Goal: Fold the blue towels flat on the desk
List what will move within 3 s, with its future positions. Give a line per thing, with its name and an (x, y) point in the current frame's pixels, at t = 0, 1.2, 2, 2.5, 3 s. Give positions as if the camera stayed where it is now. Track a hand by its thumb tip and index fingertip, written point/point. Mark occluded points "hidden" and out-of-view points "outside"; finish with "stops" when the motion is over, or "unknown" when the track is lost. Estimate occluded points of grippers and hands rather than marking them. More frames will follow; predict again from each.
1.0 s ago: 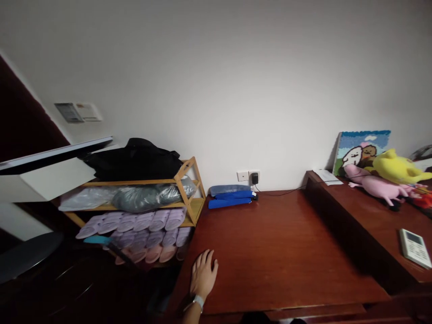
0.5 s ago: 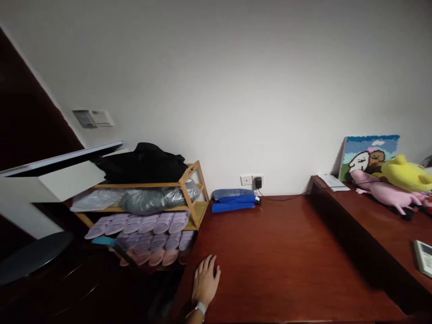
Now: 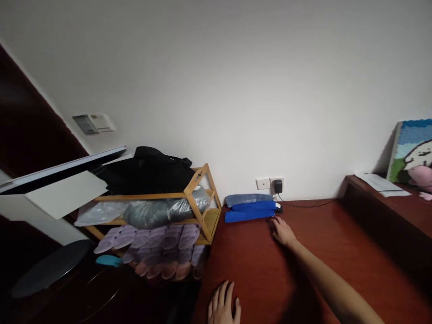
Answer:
blue towel: (248, 215) outside outside outside outside
left hand: (233, 300)/(233, 282) outside outside outside outside
right hand: (277, 230)/(271, 220) outside outside outside unknown

